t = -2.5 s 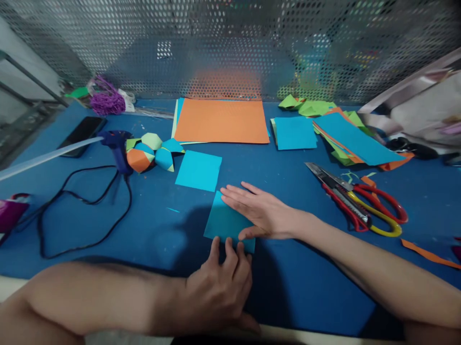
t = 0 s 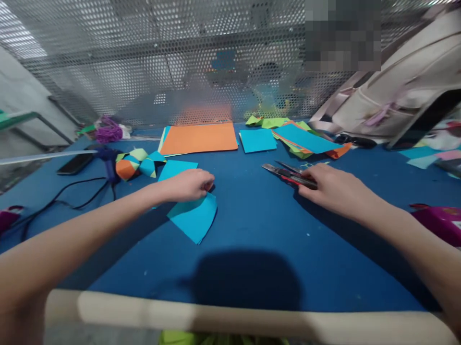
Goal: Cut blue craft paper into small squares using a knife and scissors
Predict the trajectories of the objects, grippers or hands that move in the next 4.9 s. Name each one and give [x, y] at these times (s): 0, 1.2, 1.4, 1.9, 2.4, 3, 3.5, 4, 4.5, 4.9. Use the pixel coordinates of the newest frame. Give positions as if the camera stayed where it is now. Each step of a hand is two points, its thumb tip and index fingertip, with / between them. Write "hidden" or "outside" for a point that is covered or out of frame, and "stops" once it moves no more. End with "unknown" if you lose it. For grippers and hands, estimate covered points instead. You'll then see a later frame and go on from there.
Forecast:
blue paper square: [194, 213] [222, 194] [223, 193] [226, 191] [226, 196] stops
red utility knife: [291, 177] [276, 185] [276, 185] [276, 185] [282, 191] [283, 195] [283, 195] [283, 195] [284, 201] [283, 201]
left hand: [200, 191]/[205, 195] [219, 195]/[219, 173] [213, 189]/[221, 171] [214, 181]/[220, 180] [215, 183]/[221, 180] [228, 207]/[235, 193] [229, 223]/[241, 205] stops
right hand: [299, 187]/[302, 184] [286, 189]/[277, 182] [286, 188]/[277, 181] [286, 187]/[276, 178] [292, 192]/[278, 184] [291, 194]/[277, 190] [293, 196]/[277, 192] [293, 196]/[277, 193] [294, 202]/[278, 198] [295, 204]/[279, 198]

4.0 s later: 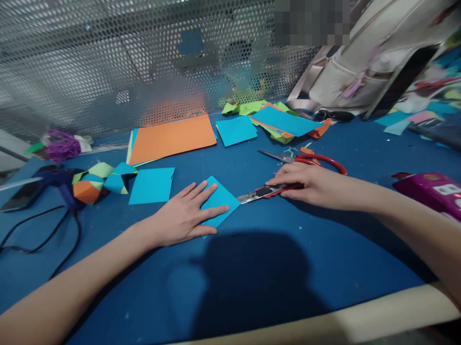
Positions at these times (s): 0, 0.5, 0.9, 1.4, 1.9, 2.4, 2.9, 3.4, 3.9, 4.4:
red utility knife: [270, 191] [272, 197] [271, 197] [272, 202] [270, 205] [268, 207] [265, 209] [263, 214] [259, 218] [256, 220]
left hand: [217, 233]/[228, 208] [215, 234]/[228, 208] [215, 235]/[228, 208] [217, 235]/[228, 207] [216, 236]/[228, 207] [216, 236]/[228, 207] [216, 236]/[228, 207] [216, 236]/[228, 208] [216, 237]/[228, 208] [214, 229]/[217, 208]
right hand: [280, 191]/[263, 189] [282, 198]/[265, 195] [283, 199]/[266, 194] [281, 204]/[264, 197] [281, 207]/[264, 201] [280, 210]/[263, 207] [277, 213]/[260, 209] [274, 215]/[255, 212] [273, 220]/[252, 217] [269, 222]/[250, 219]

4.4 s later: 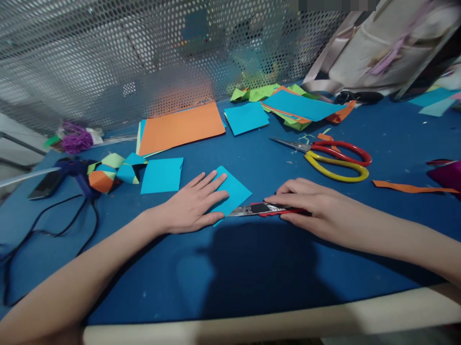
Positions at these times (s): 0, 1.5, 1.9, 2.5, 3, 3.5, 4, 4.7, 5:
red utility knife: [268, 209] [266, 211] [263, 210] [263, 212] [272, 203] [263, 210] [261, 214] [257, 215] [256, 216]
left hand: [224, 218]/[227, 197] [216, 207]/[228, 192] unknown
right hand: [283, 211]/[262, 208] [278, 214]/[259, 206] [279, 213]/[258, 207] [278, 215]/[258, 209] [288, 209]/[268, 200] [276, 214]/[256, 206] [272, 216]/[252, 209] [270, 217]/[250, 211] [268, 218]/[249, 213]

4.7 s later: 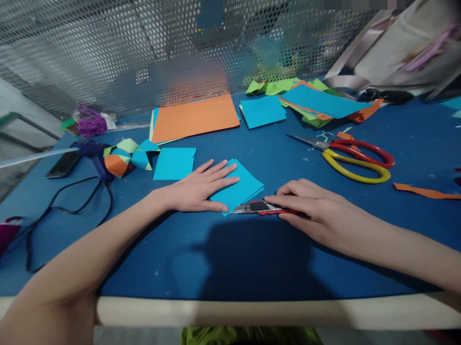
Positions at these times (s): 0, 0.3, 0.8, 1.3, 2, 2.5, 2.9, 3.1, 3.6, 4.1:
blue paper square: [233, 187] [233, 187] [233, 187] [233, 186] [231, 190] [234, 193] [232, 194] [234, 195] [229, 185] [222, 184]
blue paper square: [174, 164] [174, 164] [174, 164] [174, 164] [174, 164] [177, 166] [179, 167] [181, 169] [180, 158] [172, 137]
red utility knife: [269, 208] [268, 209] [267, 209] [271, 223] [278, 222] stops
right hand: [284, 210]/[263, 203] [283, 212]/[262, 206] [281, 214]/[261, 209] [290, 221]/[267, 214] [234, 176]/[224, 162] [235, 178]/[217, 165] [234, 182]/[225, 174] [237, 182]/[227, 174] [240, 168]/[235, 168] [242, 224]/[215, 189]

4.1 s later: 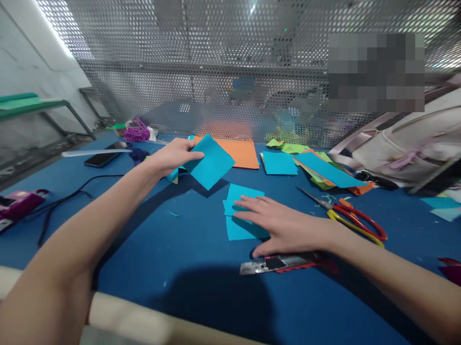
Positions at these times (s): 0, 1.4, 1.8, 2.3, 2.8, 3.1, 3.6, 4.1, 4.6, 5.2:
blue paper square: [245, 212] [242, 192] [288, 129] [279, 157] stops
blue paper square: [209, 162] [210, 149] [218, 170] [225, 189] [225, 194] [227, 199] [231, 201] [233, 201] [248, 202] [249, 210]
red utility knife: [288, 264] [288, 264] [288, 264] [288, 264] [293, 233] [295, 217] [294, 205] [295, 205] [286, 227] [291, 244]
left hand: [207, 157]/[204, 156] [200, 147]/[203, 141] unknown
right hand: [254, 254]/[234, 215] [255, 201]/[248, 199] [296, 146]/[289, 143] [282, 178]/[278, 175] unknown

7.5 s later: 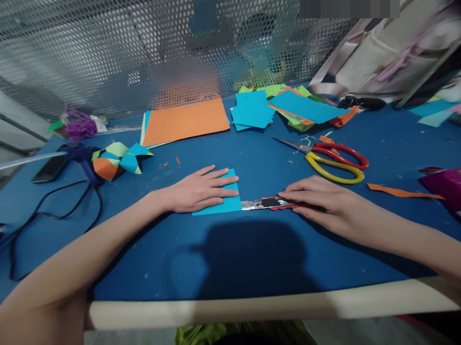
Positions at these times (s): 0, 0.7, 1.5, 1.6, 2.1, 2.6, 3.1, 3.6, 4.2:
red utility knife: [275, 203] [275, 206] [273, 208] [274, 209] [272, 210] [269, 214] [267, 216] [264, 219] [257, 219]
right hand: [296, 205]/[276, 199] [299, 212]/[276, 203] [295, 215]/[273, 206] [295, 216]/[273, 206] [293, 217]/[271, 207] [289, 222]/[268, 211] [284, 225]/[265, 214] [277, 227]/[260, 216] [270, 227]/[254, 218]

